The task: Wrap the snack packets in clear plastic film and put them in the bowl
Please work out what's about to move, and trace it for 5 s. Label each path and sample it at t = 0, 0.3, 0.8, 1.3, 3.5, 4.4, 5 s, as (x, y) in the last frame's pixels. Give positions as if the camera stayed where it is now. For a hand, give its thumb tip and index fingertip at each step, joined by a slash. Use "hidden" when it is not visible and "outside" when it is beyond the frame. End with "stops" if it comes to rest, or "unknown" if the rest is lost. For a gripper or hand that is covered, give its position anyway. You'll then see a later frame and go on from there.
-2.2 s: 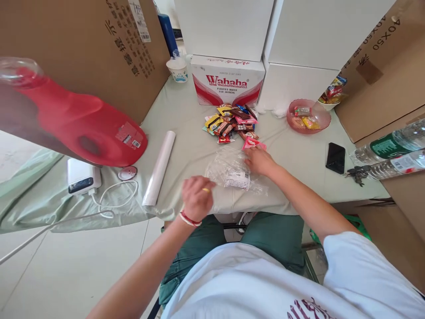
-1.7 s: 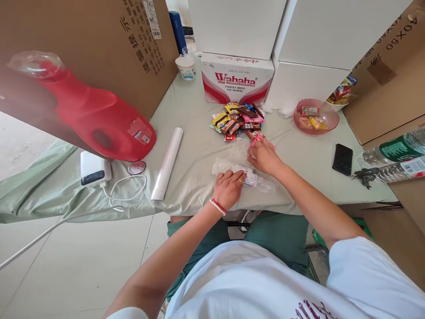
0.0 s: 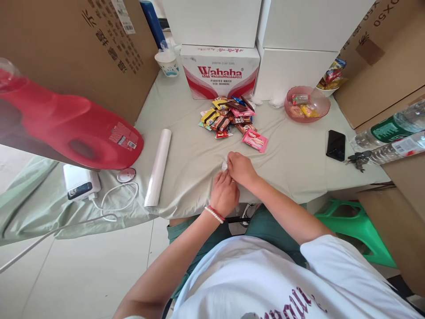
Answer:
brown and white snack packet: (226, 166) (228, 163) (266, 132) (299, 105) (302, 107) stops
clear plastic film sheet: (226, 166) (228, 162) (265, 131) (299, 103) hidden hidden hidden
white paper cup: (167, 63) (167, 63) (167, 63) (167, 63) (160, 66) (228, 160) (228, 170)
wad of crumpled plastic film: (166, 55) (166, 55) (166, 55) (166, 55) (160, 60) (227, 159) (230, 168)
left hand: (234, 188)/(238, 178) (200, 190)/(203, 185) (201, 186)/(203, 180) (201, 188)/(204, 182) (171, 68)/(171, 74) (223, 178)/(231, 167) (214, 182)/(217, 165)
right hand: (228, 161)/(228, 162) (223, 174)/(226, 167) unknown

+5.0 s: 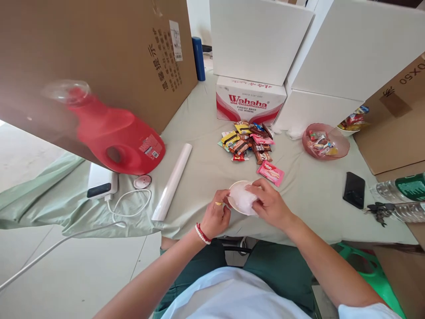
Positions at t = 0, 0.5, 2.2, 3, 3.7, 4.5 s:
white paper cup: (242, 198) (249, 193) hidden hidden hidden hidden
wad of crumpled plastic film: (244, 197) (307, 120) (287, 130) stops
clear plastic film sheet: hidden hidden hidden hidden (288, 149) (244, 197)
left hand: (226, 208)/(232, 192) (233, 217)/(241, 219) (198, 203)/(200, 189) (198, 203)/(199, 191) (198, 204)/(200, 192) (240, 192)/(233, 195)
right hand: (250, 200)/(240, 190) (286, 133)/(295, 120) (353, 159)/(348, 162) (308, 204)/(307, 201) (289, 150)/(289, 153) (264, 199)/(265, 198)

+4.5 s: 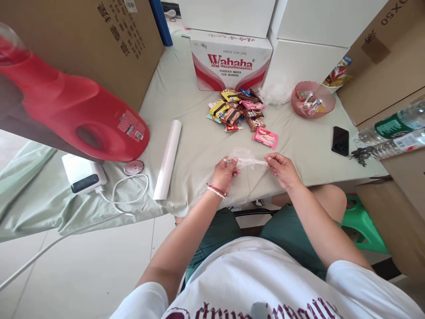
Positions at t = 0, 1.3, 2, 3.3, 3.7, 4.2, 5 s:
clear plastic film sheet: (246, 161) (240, 140) (241, 128) (247, 140) (250, 152) (250, 158) (250, 157)
left hand: (241, 157)/(234, 162) (232, 134)/(227, 133) (241, 144)/(235, 129) (227, 140)/(217, 127) (230, 163)/(233, 160) (226, 184)/(226, 159) (219, 148)/(219, 141)
right hand: (265, 158)/(265, 159) (268, 154)/(267, 155) (246, 149)/(247, 153) (261, 160)/(261, 146) (256, 160)/(255, 159) (255, 146)/(257, 152) (227, 192)/(221, 180)

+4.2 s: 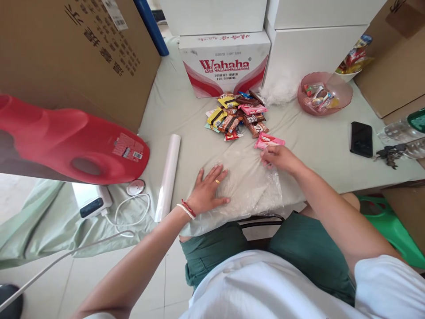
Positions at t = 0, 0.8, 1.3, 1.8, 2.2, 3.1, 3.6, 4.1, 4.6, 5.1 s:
clear plastic film sheet: (247, 182) (247, 178) (255, 177) (243, 181) (240, 166) stops
orange-brown snack packet: (258, 128) (258, 128) (258, 128) (258, 128) (258, 128) (283, 205) (238, 147) (285, 201) (244, 176) (243, 174)
pink snack packet: (270, 142) (270, 142) (270, 142) (270, 142) (265, 142) (277, 146) stops
left hand: (229, 198)/(227, 170) (220, 159)/(220, 150) (244, 169)/(246, 164) (235, 169)/(235, 155) (233, 174)/(227, 154) (234, 175)/(227, 153) (238, 185)/(228, 157) (239, 185)/(226, 156) (231, 190)/(220, 158) (212, 202)/(225, 189)
right hand: (258, 155)/(261, 161) (229, 208)/(223, 194) (227, 208)/(224, 196) (252, 178)/(249, 165) (264, 136)/(269, 133) (286, 208)/(279, 211) (237, 146)/(237, 146) (285, 195)/(280, 199) (244, 167)/(241, 163) (264, 182)/(261, 179)

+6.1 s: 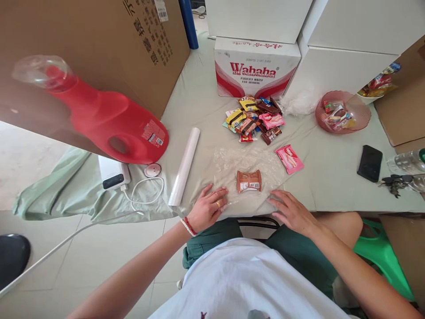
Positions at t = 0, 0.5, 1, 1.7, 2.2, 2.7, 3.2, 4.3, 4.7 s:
clear plastic film sheet: (244, 180) (250, 170) (245, 177) (245, 181) (249, 180) (245, 180) (261, 172) (364, 93) (327, 109)
orange-brown snack packet: (249, 182) (249, 182) (249, 182) (245, 181) (245, 181) (242, 184) (257, 174) (364, 93) (326, 109)
left hand: (225, 207)/(230, 203) (225, 172)/(222, 166) (225, 170)/(221, 170) (219, 181)/(230, 169) (224, 188)/(228, 187) (227, 200)/(223, 202) (246, 185)/(252, 180) (219, 191)/(224, 187) (218, 192)/(224, 187)
right hand: (275, 215)/(268, 203) (279, 167)/(274, 163) (251, 169)/(243, 169) (255, 170)/(243, 153) (266, 196)/(261, 194) (244, 187)/(245, 187) (267, 166)/(273, 157) (383, 89)/(376, 85) (335, 95)/(333, 104)

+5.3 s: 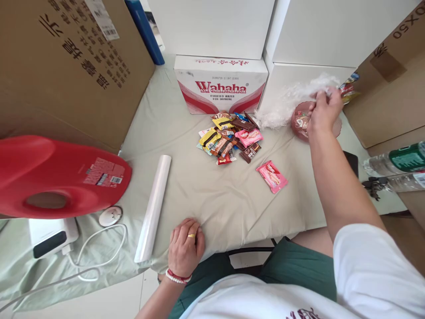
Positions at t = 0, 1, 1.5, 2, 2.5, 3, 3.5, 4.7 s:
clear plastic film sheet: (312, 90) (251, 209) (239, 220) (242, 234) (248, 218) (246, 215) (235, 214) (236, 198)
left hand: (197, 230)/(202, 225) (238, 216)/(239, 215) (231, 212)/(232, 215) (236, 225)/(236, 223) (248, 221)/(242, 220) (221, 198)/(225, 203) (214, 198)/(211, 203) (214, 186)/(212, 193)
right hand: (317, 94)/(313, 94) (262, 210)/(266, 203) (244, 217)/(247, 214) (247, 223)/(247, 218) (246, 218)/(250, 216) (255, 214)/(257, 212) (256, 212)/(258, 206) (256, 199)/(259, 187)

